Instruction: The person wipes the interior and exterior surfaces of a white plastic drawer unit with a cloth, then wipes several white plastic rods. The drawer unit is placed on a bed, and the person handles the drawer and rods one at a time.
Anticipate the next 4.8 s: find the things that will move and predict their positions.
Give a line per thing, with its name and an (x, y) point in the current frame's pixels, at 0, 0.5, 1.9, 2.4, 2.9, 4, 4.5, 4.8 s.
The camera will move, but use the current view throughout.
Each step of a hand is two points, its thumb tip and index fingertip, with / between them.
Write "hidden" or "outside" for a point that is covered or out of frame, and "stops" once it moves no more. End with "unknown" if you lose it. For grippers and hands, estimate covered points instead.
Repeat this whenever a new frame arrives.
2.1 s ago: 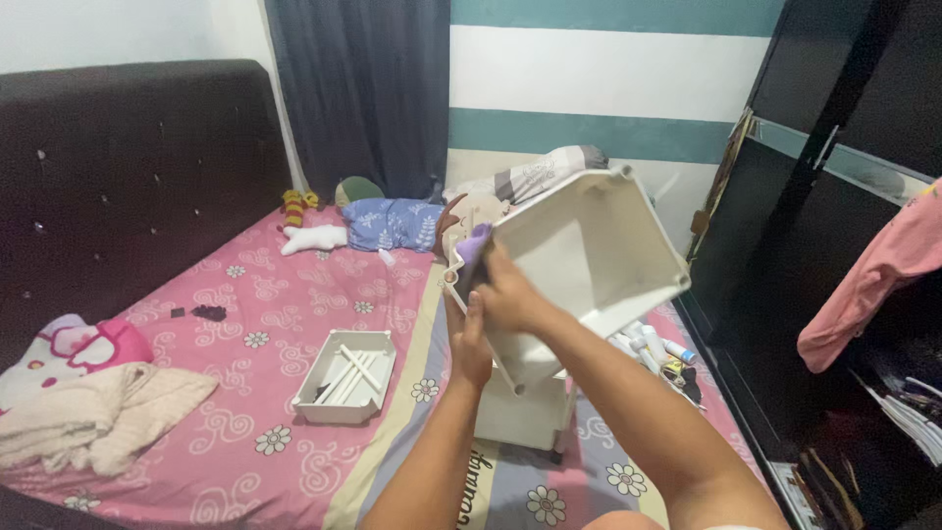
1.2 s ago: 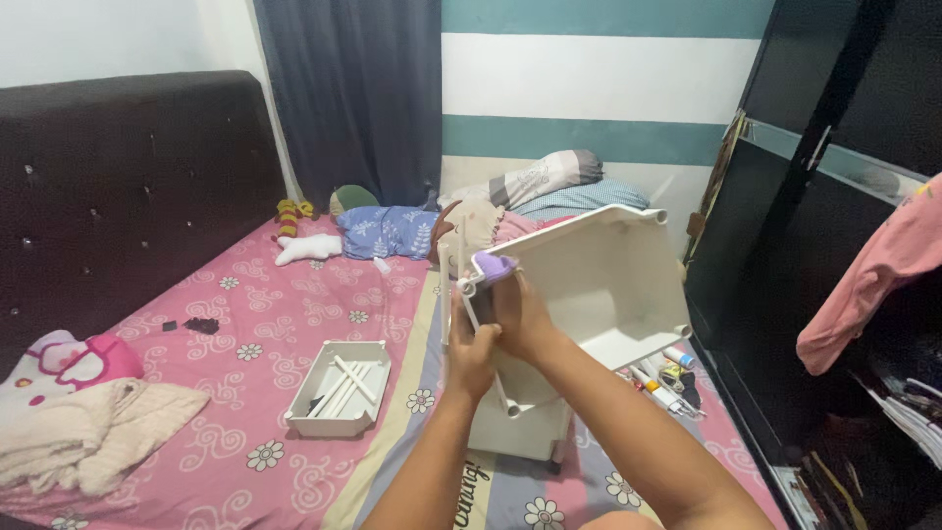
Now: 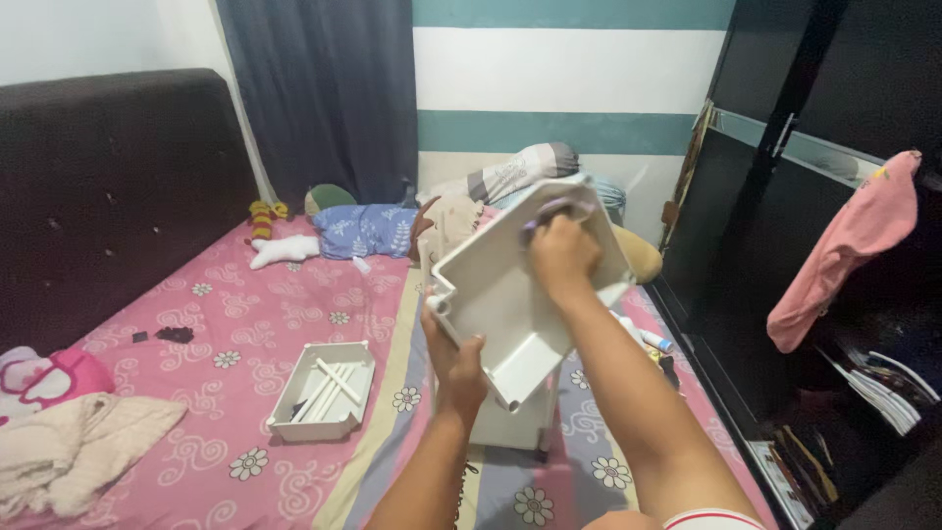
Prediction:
white plastic drawer tray: (523, 287) (507, 284) (476, 265) (471, 261) (467, 262) (504, 268) (520, 282) (517, 284)
purple and black cloth: (551, 219) (515, 264) (519, 238) (446, 297) (464, 285) (414, 312) (457, 249) (409, 291)
left hand: (475, 344)/(432, 294) (457, 335)/(415, 293) (432, 335)/(387, 292) (422, 338)/(396, 308) (423, 344)/(381, 305) (433, 343)/(401, 303) (447, 347)/(435, 326) (439, 354)/(404, 312)
right hand: (539, 221)/(550, 222) (507, 248)/(531, 219) (516, 274)/(516, 248) (473, 309)/(459, 286) (485, 304)/(467, 278) (444, 338)/(423, 300) (464, 258)/(462, 240) (424, 318)/(414, 298)

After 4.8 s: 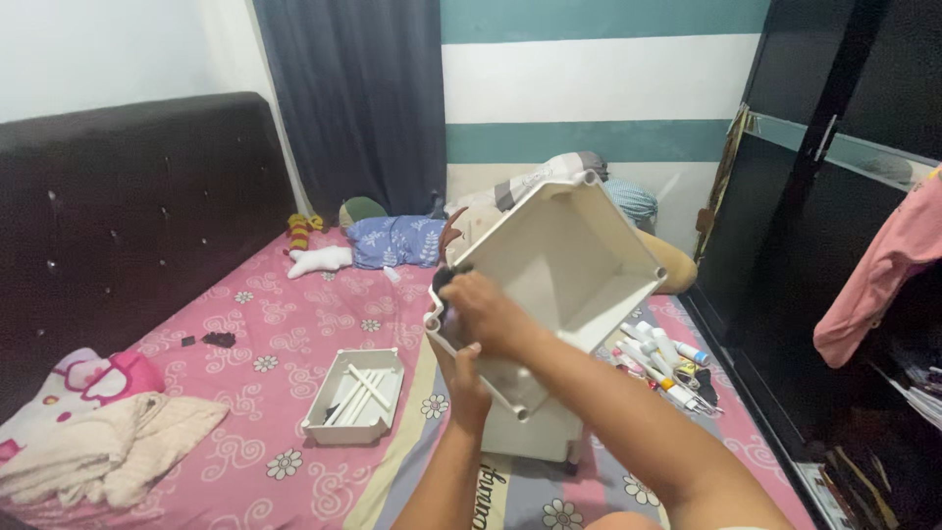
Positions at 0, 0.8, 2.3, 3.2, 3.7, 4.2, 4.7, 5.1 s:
white plastic drawer tray: (552, 283) (557, 283) (537, 298) (537, 303) (506, 272) (501, 270) (505, 241) (491, 223)
purple and black cloth: (446, 289) (503, 248) (564, 197) (567, 210) (512, 324) (504, 312) (482, 333) (474, 314)
left hand: (474, 349)/(440, 308) (482, 349)/(468, 322) (492, 367)/(446, 312) (481, 345)/(448, 295) (459, 340)/(411, 293) (457, 340)/(406, 294) (460, 322)/(406, 278) (450, 313)/(393, 275)
right hand: (460, 315)/(450, 295) (519, 258)/(512, 236) (561, 212)/(565, 194) (583, 237)/(570, 218) (524, 339)/(514, 322) (533, 313)/(515, 296) (490, 359)/(489, 346) (487, 323)/(483, 302)

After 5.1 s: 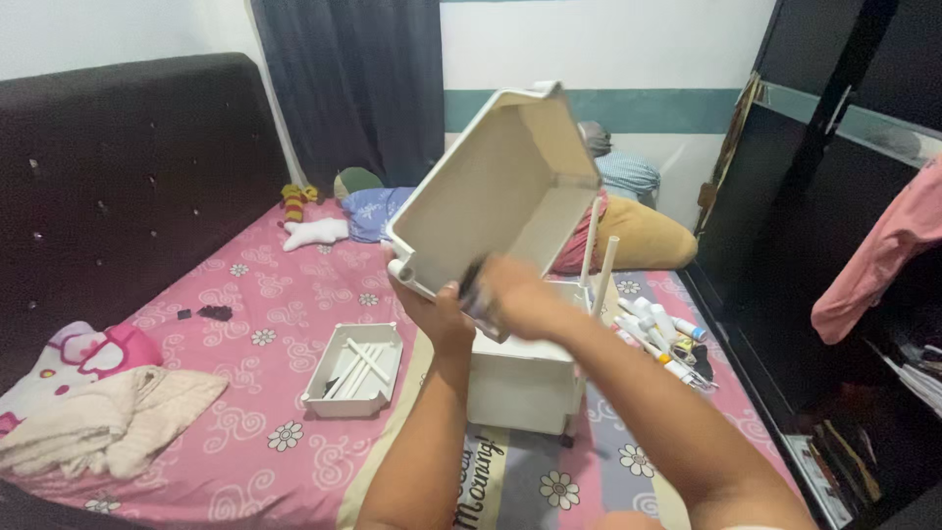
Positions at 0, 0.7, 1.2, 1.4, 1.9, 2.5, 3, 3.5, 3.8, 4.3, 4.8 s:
white plastic drawer tray: (496, 199) (505, 206) (514, 191) (518, 231) (520, 214) (559, 187) (551, 176) (532, 191) (517, 191) (543, 208) (529, 243)
purple and black cloth: (475, 291) (486, 314) (540, 269) (576, 241) (555, 194) (497, 238) (549, 231) (534, 243) (587, 242) (494, 255) (595, 147)
left hand: (451, 290)/(393, 249) (445, 276)/(420, 237) (457, 240)/(388, 213) (475, 245)/(462, 249) (462, 229)/(481, 242) (471, 222)/(495, 220) (487, 219)/(510, 215) (477, 237)/(493, 230) (453, 233)/(475, 218) (453, 245)/(473, 248) (468, 262)/(480, 258)
right hand: (488, 301)/(485, 280) (496, 340)/(495, 325) (549, 287)/(540, 274) (585, 264)/(575, 242) (545, 213)/(547, 212) (528, 244)/(541, 228) (540, 267)/(539, 255) (529, 274)/(531, 261) (563, 267)/(564, 260) (503, 280)/(502, 267) (548, 205)/(558, 178)

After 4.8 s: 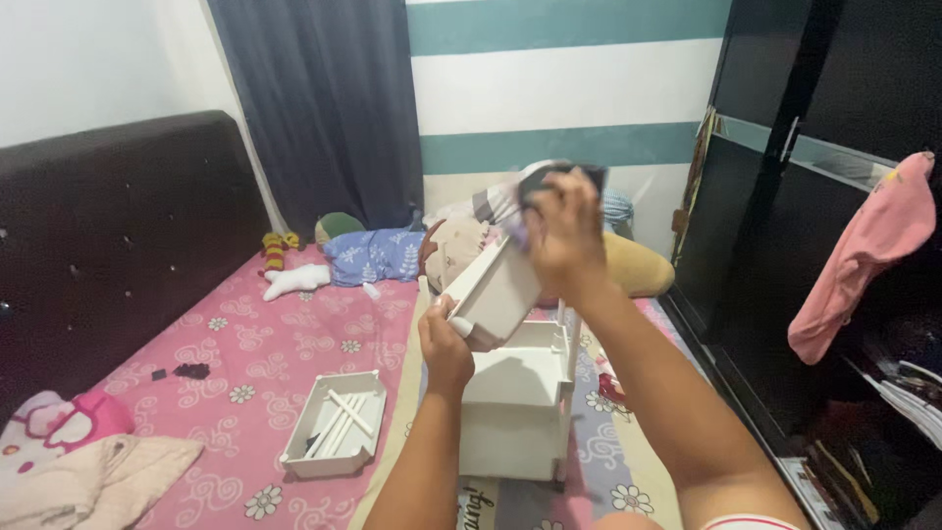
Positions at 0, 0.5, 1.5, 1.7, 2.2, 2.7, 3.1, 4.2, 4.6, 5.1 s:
white plastic drawer tray: (497, 284) (486, 289) (510, 281) (511, 281) (500, 286) (500, 276) (490, 260) (528, 212) (514, 270) (537, 257)
purple and black cloth: (545, 194) (523, 228) (569, 290) (591, 250) (536, 244) (549, 244) (547, 257) (675, 241) (643, 226) (469, 264)
left hand: (438, 309)/(450, 303) (460, 317)/(445, 302) (467, 313)/(443, 299) (465, 314)/(447, 300) (467, 313)/(462, 301) (447, 305)/(465, 306) (473, 292)/(483, 296) (439, 295)/(411, 271) (426, 268)/(421, 246) (437, 289)/(414, 263)
right hand: (506, 252)/(513, 225) (514, 259)/(529, 215) (555, 288)/(570, 275) (589, 257)/(604, 235) (530, 254)/(544, 214) (541, 246)/(554, 203) (515, 285)/(510, 252) (623, 252)/(618, 251) (610, 242)/(612, 234) (449, 306)/(442, 277)

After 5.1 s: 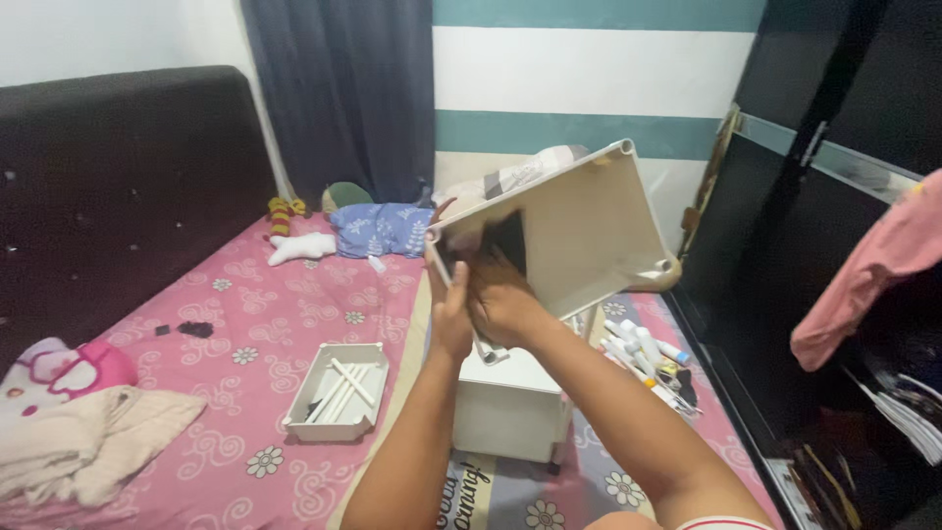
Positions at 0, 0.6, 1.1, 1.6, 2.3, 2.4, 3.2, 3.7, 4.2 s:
white plastic drawer tray: (562, 243) (527, 261) (514, 284) (494, 225) (487, 240) (489, 238) (492, 249) (503, 253) (490, 232)
purple and black cloth: (493, 244) (542, 205) (575, 200) (505, 267) (529, 217) (545, 211) (544, 241) (554, 233) (527, 246)
left hand: (459, 267)/(437, 239) (453, 309)/(443, 280) (462, 293)/(428, 263) (433, 282)/(394, 265) (433, 292)/(395, 271) (432, 290)/(395, 268) (446, 300)/(403, 280) (460, 313)/(421, 290) (447, 304)/(422, 280)
right hand: (469, 285)/(464, 256) (522, 257)/(516, 213) (586, 233)/(578, 216) (518, 285)/(503, 264) (522, 245)/(526, 211) (541, 235)/(540, 208) (544, 265)/(543, 233) (546, 252)/(549, 231) (512, 284)/(514, 256)

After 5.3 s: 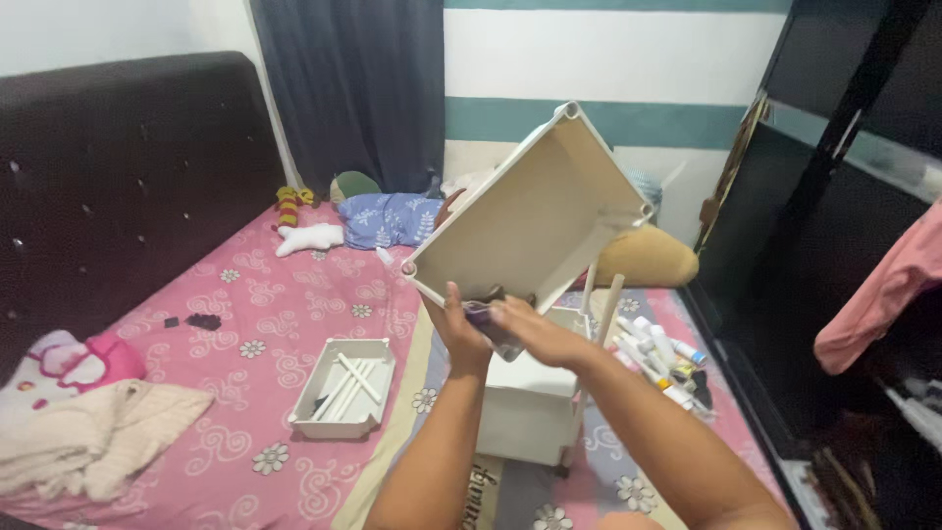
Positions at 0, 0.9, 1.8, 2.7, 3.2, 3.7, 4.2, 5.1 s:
white plastic drawer tray: (527, 224) (585, 216) (534, 268) (547, 247) (542, 250) (588, 218) (595, 226) (573, 247)
purple and black cloth: (489, 315) (511, 212) (575, 208) (533, 259) (586, 227) (634, 206) (570, 248) (629, 179)
left hand: (452, 284)/(432, 259) (518, 294)/(473, 255) (526, 312)/(496, 257) (516, 306)/(489, 250) (491, 301)/(461, 253) (520, 275)/(491, 198) (565, 286)/(553, 200) (555, 289)/(544, 225)
right hand: (501, 316)/(488, 308) (522, 217)/(533, 228) (578, 231)/(574, 202) (534, 283)/(539, 268) (564, 269)/(593, 236) (631, 224)/(630, 223) (568, 300)/(572, 266) (608, 206)/(627, 203)

